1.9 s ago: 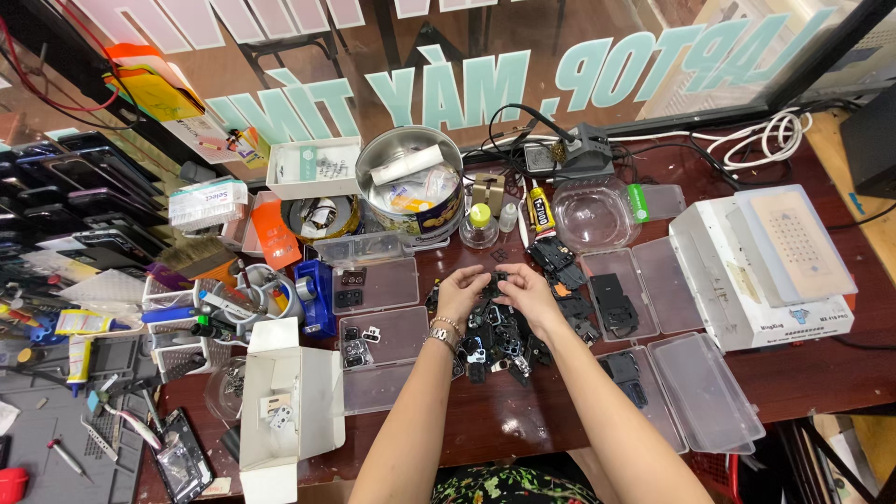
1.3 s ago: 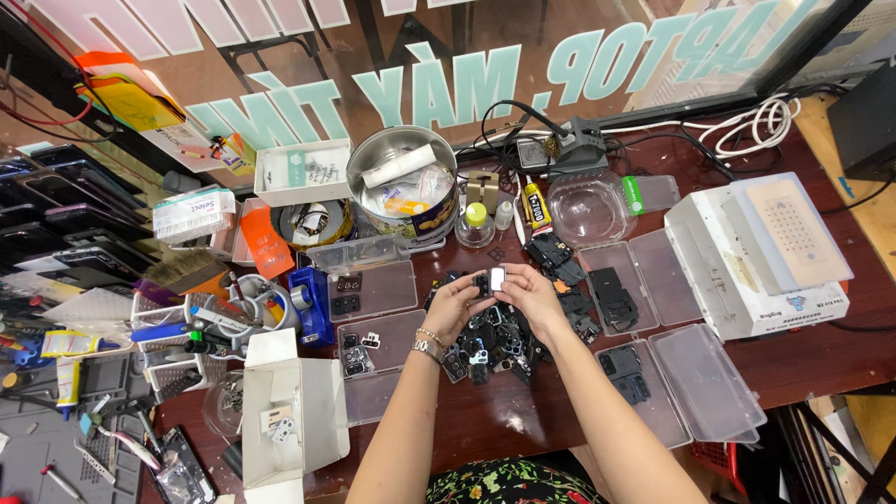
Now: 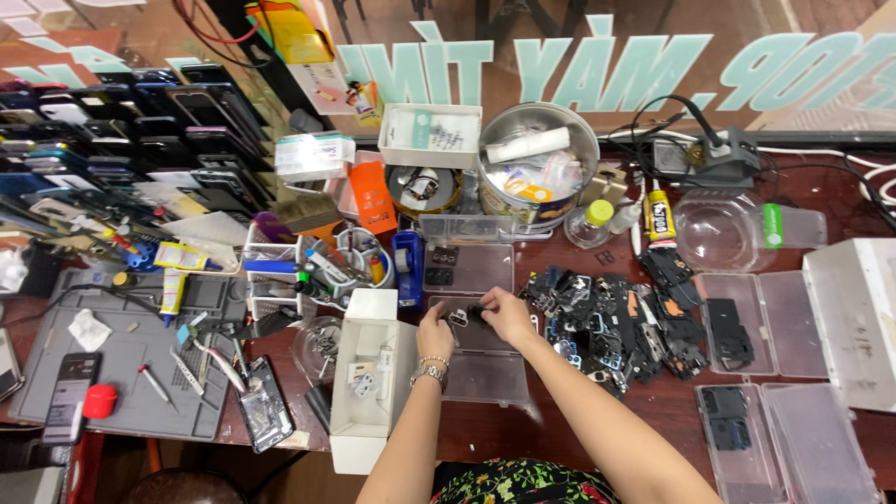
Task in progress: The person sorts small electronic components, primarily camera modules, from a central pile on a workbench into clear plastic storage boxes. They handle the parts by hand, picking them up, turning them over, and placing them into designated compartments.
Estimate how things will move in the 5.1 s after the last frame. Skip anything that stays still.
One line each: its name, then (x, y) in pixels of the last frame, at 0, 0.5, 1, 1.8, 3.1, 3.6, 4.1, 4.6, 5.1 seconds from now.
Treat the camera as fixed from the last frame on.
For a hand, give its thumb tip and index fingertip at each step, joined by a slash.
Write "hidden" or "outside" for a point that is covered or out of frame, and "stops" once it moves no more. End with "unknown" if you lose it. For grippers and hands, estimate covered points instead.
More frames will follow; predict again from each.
small black camera lens cover: (475, 314) (464, 313) (454, 313) stops
long black phone plate with silver top: hidden hidden hidden (627, 307) (644, 319) (715, 332) (728, 324) stops
left hand: (437, 321)/(440, 303) (463, 304)/(466, 291) (560, 307)/(563, 303) (589, 320)/(592, 316) (649, 305)/(651, 306) (709, 338)/(710, 324) (722, 364)/(732, 344) (688, 306)/(687, 305) (593, 305)/(597, 301)
right hand: (484, 313)/(485, 301) (494, 310)/(493, 299) (604, 315)/(609, 314) (632, 331)/(650, 322) (682, 340)/(682, 330) (761, 353)/(763, 344) (750, 366)/(756, 336) (710, 320)/(715, 309) (624, 335)/(646, 317)

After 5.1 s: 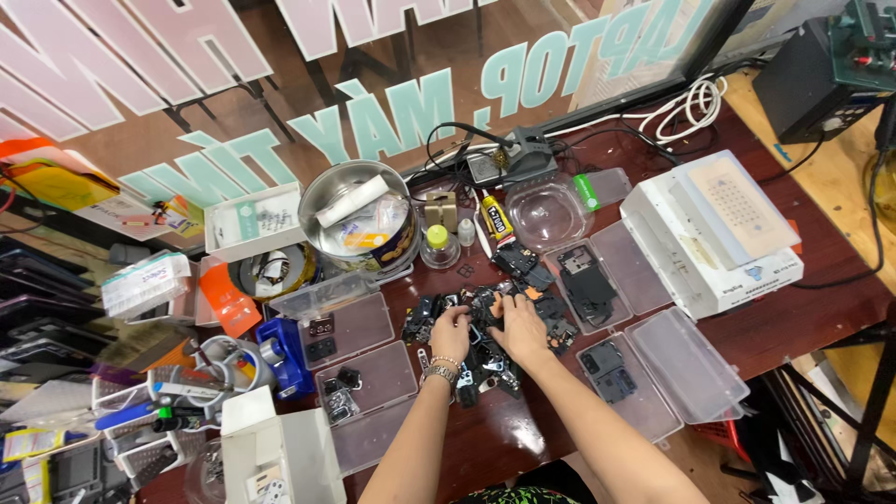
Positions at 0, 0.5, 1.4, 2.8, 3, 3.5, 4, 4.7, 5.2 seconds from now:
black phone plate with flap: hidden (498, 307) (498, 307) (500, 300) (500, 299) (499, 298) (590, 271) (587, 277) (581, 270)
left hand: (462, 315)/(466, 309) (476, 309)/(478, 305) (475, 307)/(472, 301) (486, 293)/(484, 291) (486, 292)/(485, 291) (481, 288)/(481, 286) (531, 284)/(526, 279) (574, 290)/(571, 274) (539, 281)/(536, 273)
right hand: (493, 333)/(504, 308) (515, 307)/(520, 306) (519, 290)/(526, 283) (521, 288)/(528, 278) (521, 288)/(526, 278) (521, 277)/(525, 276) (583, 262)/(581, 261) (599, 280)/(603, 274) (582, 270)/(581, 282)

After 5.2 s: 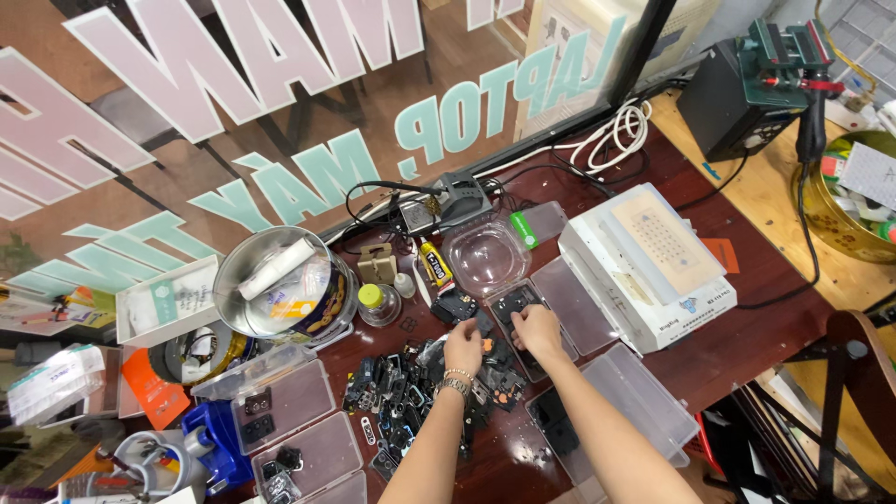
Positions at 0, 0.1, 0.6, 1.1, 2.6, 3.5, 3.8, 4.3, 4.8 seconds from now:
black motherboard cover: (455, 304) (455, 304) (450, 310) (439, 315) (573, 430) (560, 417) stops
left hand: (477, 330)/(474, 321) (461, 330)/(458, 323) (443, 338)/(444, 330) (437, 329)/(440, 321) (547, 424)/(556, 408) (462, 338)/(459, 332) (447, 316)/(434, 316) (449, 314)/(443, 312) (457, 333)/(456, 329)
right hand: (515, 316)/(517, 328) (492, 314)/(496, 314) (465, 320)/(477, 312) (449, 336)/(451, 326) (588, 439)/(602, 425) (494, 345)/(494, 333) (478, 324)/(480, 310) (497, 321)/(503, 319) (525, 348)/(531, 346)

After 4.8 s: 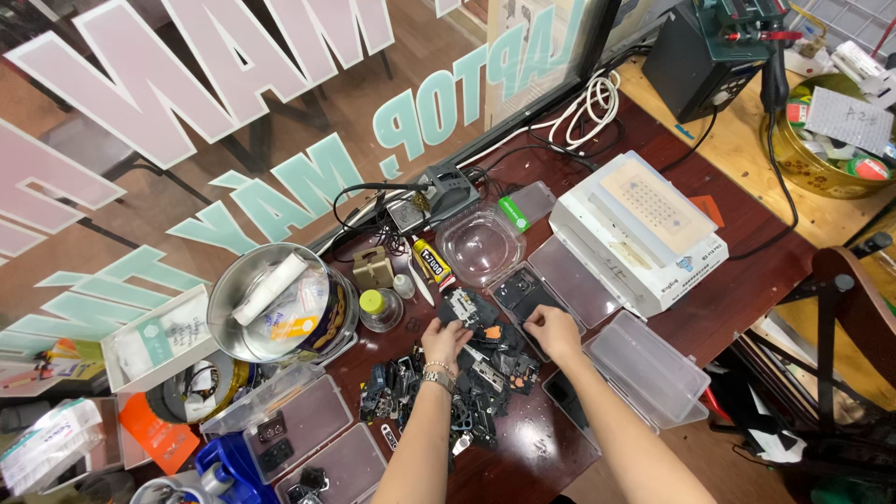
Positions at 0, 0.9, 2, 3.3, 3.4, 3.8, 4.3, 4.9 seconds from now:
black motherboard cover with silver patches: (459, 307) (478, 327) (542, 353) hidden hidden (546, 327) stops
black cover with camera cutouts: (484, 314) hidden (502, 342) (557, 327) (559, 328) (579, 375) (586, 396) (579, 408)
left hand: (458, 323)/(456, 319) (469, 334)/(474, 322) (487, 336)/(488, 329) (536, 322)/(532, 314) (539, 318)/(542, 321) (557, 365)/(559, 358) (543, 369)/(547, 364) (542, 393)/(549, 384)
right hand: (527, 326)/(532, 324) (501, 332)/(498, 321) (547, 340)/(534, 337) (568, 337)/(567, 326) (571, 335)/(565, 324) (590, 371)/(584, 361) (605, 403)/(602, 393) (580, 408)/(579, 392)

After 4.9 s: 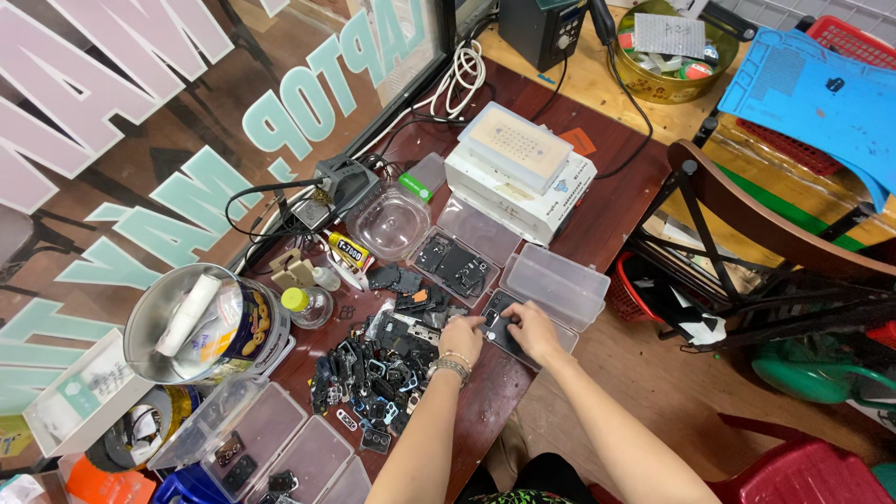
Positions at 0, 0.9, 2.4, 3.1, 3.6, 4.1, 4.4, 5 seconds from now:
black cover with camera cutouts: (500, 323) (490, 308) (490, 308) hidden hidden hidden hidden hidden
dark gray motherboard cover: (384, 277) (387, 274) (478, 295) (536, 326) (528, 326) (540, 316) (540, 316) hidden
left hand: (477, 329)/(482, 319) (387, 297)/(385, 296) (464, 300)/(462, 289) (506, 333)/(514, 320) (510, 334)/(517, 321) (418, 296)/(417, 291) (390, 295)/(390, 290) (393, 291)/(386, 282)
right hand: (512, 330)/(507, 317) (407, 283)/(399, 268) (489, 287)/(480, 271) (558, 335)/(564, 322) (543, 332)/(541, 315) (446, 291)/(445, 281) (405, 288)/(399, 271) (410, 287)/(401, 271)

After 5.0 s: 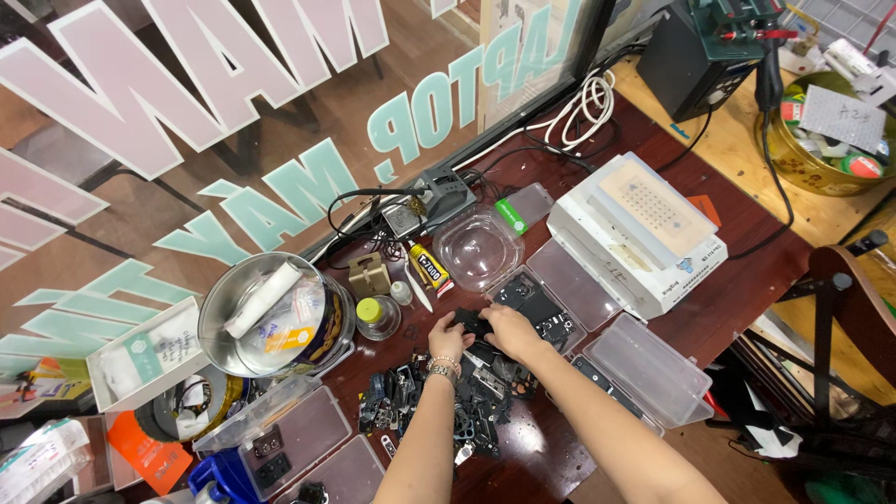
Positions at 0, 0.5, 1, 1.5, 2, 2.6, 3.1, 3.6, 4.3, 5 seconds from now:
black cover with camera holes: (472, 322) (496, 308) (555, 369) (604, 409) (607, 420) (600, 406) stops
flat black plastic cover: hidden hidden (479, 331) (479, 331) (479, 331) (479, 331) (473, 323) (475, 318) (530, 310) (617, 395)
left hand: (461, 326)/(454, 312) (484, 320)/(486, 311) (547, 364)/(551, 354) (580, 398)/(584, 392) (570, 416)/(582, 412) (529, 354)/(531, 345) (453, 322)/(446, 317) (469, 321)/(459, 319) (512, 311)/(504, 300) (594, 372)/(592, 363)
right hand: (489, 338)/(484, 317) (509, 319)/(506, 310) (570, 358)/(562, 351) (628, 419)/(624, 409) (630, 433)/(620, 425) (552, 356)/(549, 348) (495, 325)/(488, 319) (492, 320)/(487, 318) (548, 310)/(540, 310) (629, 417)/(634, 384)

